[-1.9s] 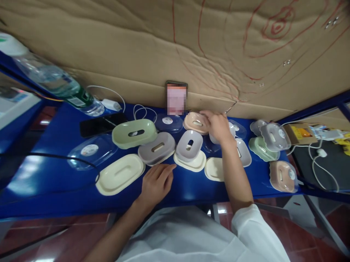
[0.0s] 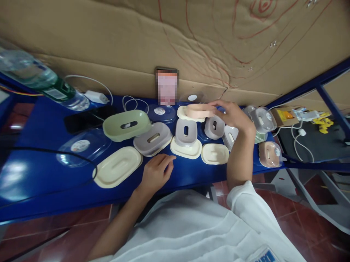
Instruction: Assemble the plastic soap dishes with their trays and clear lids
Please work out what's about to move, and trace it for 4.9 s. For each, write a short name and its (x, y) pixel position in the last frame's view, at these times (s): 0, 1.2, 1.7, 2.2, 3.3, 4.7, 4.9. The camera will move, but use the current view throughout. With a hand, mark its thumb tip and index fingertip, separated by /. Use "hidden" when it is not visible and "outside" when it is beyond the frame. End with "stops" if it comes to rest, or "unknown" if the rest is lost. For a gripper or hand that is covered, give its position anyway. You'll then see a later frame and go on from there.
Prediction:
peach slotted soap tray: (200, 111) (186, 105) stops
pale lavender slotted soap tray: (231, 137) (226, 120) (192, 117) stops
gray slotted soap tray: (264, 121) (264, 121) (264, 121) (264, 120) (130, 195) (159, 178) (155, 158)
clear plastic lid: (266, 119) (266, 119) (266, 119) (265, 118) (160, 138) (135, 104) (135, 104)
cream soap dish base: hidden hidden hidden hidden hidden (102, 190) (71, 170)
left hand: (170, 161)/(176, 159) (159, 182)/(165, 181) (156, 178)/(163, 176) (155, 178)/(162, 175) (127, 209)/(139, 178) (92, 188)/(71, 174) (79, 170)/(32, 167)
right hand: (216, 109)/(210, 105) (229, 132)/(226, 124) (227, 142)/(224, 136) (257, 125)/(279, 116) (152, 156)/(158, 128) (174, 192)/(163, 184) (167, 176)/(155, 169)

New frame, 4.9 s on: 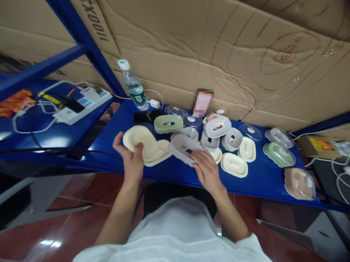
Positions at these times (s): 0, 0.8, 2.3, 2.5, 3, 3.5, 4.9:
gray slotted soap tray: (187, 149) (191, 128) stops
cream soap dish base: (140, 141) (152, 139) (149, 142) stops
green slotted soap tray: (279, 155) (279, 155) (183, 175) (184, 174) (185, 179) (188, 174) (253, 137)
clear plastic lid: (280, 154) (280, 154) (188, 171) (189, 170) (237, 143) (243, 126) (243, 126)
left hand: (142, 143)/(122, 135) (155, 141)/(144, 130) (183, 176)/(185, 157) (183, 179)/(185, 157) (185, 188)/(187, 162) unknown
right hand: (194, 165)/(187, 156) (200, 156)/(196, 146) (197, 194)/(201, 166) (189, 197)/(191, 170) (236, 149)/(245, 139) (192, 198)/(189, 174) (227, 173)/(225, 166)

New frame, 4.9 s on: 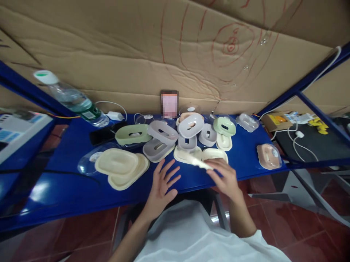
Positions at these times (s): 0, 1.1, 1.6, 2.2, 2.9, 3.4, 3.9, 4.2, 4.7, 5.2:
cream soap dish base: (194, 160) (239, 151) stops
peach slotted soap tray: (269, 156) (255, 155) (128, 204) (128, 199) (148, 124) (158, 128) stops
clear plastic lid: (271, 155) (260, 156) (161, 165) (145, 117) stops
cream soap dish base: hidden hidden hidden hidden (133, 199) (146, 177) (213, 118) stops
gray slotted soap tray: (247, 122) (247, 122) (247, 122) (247, 122) (247, 122) (247, 122) (247, 122) (246, 122) (247, 126) (257, 140)
clear plastic lid: (248, 121) (248, 121) (248, 121) (248, 121) (248, 121) (248, 121) (248, 121) (247, 120) (248, 124) (261, 140)
left hand: (175, 187)/(164, 160) (180, 190)/(179, 171) (108, 216)/(131, 180) (109, 219)/(133, 173) (110, 219)/(128, 174) (148, 205)/(144, 165) (149, 189)/(143, 177) (151, 188)/(147, 177) (166, 182)/(168, 174) (193, 192)/(193, 175)
right hand: (206, 170)/(203, 165) (242, 163)/(266, 156) (158, 187)/(160, 157) (131, 237)/(123, 200) (147, 129)/(143, 123) (166, 192)/(154, 186) (218, 126)/(217, 121) (240, 121)/(240, 115) (245, 132)/(254, 124) (254, 156)/(264, 148)

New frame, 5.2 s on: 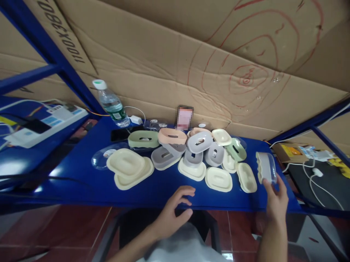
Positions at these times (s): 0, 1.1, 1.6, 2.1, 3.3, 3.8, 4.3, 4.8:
cream soap dish base: (192, 170) (192, 170) (192, 170) (192, 170) (192, 170) (192, 170) (193, 168) (184, 180)
gray slotted soap tray: (266, 169) (118, 200) (121, 194) (141, 190) (161, 134) (152, 138) stops
clear plastic lid: (271, 169) (162, 157) (152, 125) stops
cream soap dish base: (259, 168) hidden hidden (128, 191) (133, 166) stops
left hand: (191, 209)/(194, 191) (80, 210)/(120, 182) (97, 200)/(133, 185) (115, 206)/(147, 186) (135, 164)/(133, 155) (137, 165)/(137, 158) (152, 180)/(156, 171) (173, 192)/(176, 190)
right hand: (262, 186)/(274, 179) (147, 168)/(154, 148) (109, 236)/(115, 198) (146, 216)/(138, 201) (167, 133)/(162, 130) (223, 191)/(220, 185) (185, 185)/(183, 175) (192, 187)/(190, 175)

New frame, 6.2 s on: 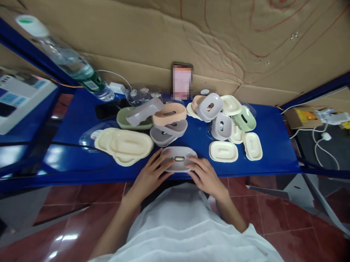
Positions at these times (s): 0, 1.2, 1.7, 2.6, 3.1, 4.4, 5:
lavender slotted soap tray: (179, 159) (183, 161) (180, 158) (172, 165) (181, 162) (261, 141) (269, 128)
clear plastic lid: (212, 132) (212, 132) (206, 137) (194, 146) (181, 160) (263, 138) (270, 126)
left hand: (169, 171)/(175, 161) (174, 174)/(179, 162) (172, 170)/(176, 159) (161, 178)/(165, 170) (173, 177)/(174, 164) (171, 171)/(177, 161) (169, 164)/(173, 161)
right hand: (190, 173)/(185, 168) (224, 150)/(225, 139) (198, 142)/(205, 130) (194, 160)/(192, 150) (186, 179)/(180, 175) (253, 150)/(274, 139) (248, 151)/(250, 145)

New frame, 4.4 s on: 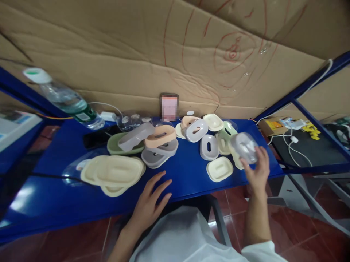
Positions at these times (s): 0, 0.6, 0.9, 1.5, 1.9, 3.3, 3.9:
lavender slotted soap tray: (244, 149) (249, 137) stops
lavender slotted soap tray: (209, 147) (209, 147) (209, 147) (198, 166) (174, 177) (172, 178) (170, 177)
cream soap dish base: (220, 170) (220, 170) (210, 179) (173, 183) hidden hidden hidden
clear plastic lid: (245, 146) (250, 136) stops
clear plastic lid: (133, 120) (133, 120) (133, 120) (133, 120) (133, 120) (133, 120) (123, 114)
left hand: (167, 192)/(172, 181) (164, 185)/(168, 181) (178, 195)/(184, 185) (160, 196)/(164, 189) (162, 192)/(166, 179) stops
right hand: (240, 158)/(254, 147) (236, 160)/(237, 154) (199, 193)/(195, 181) (203, 181)/(200, 171) (185, 190)/(177, 183) (116, 122)/(120, 122) (93, 119)/(113, 116)

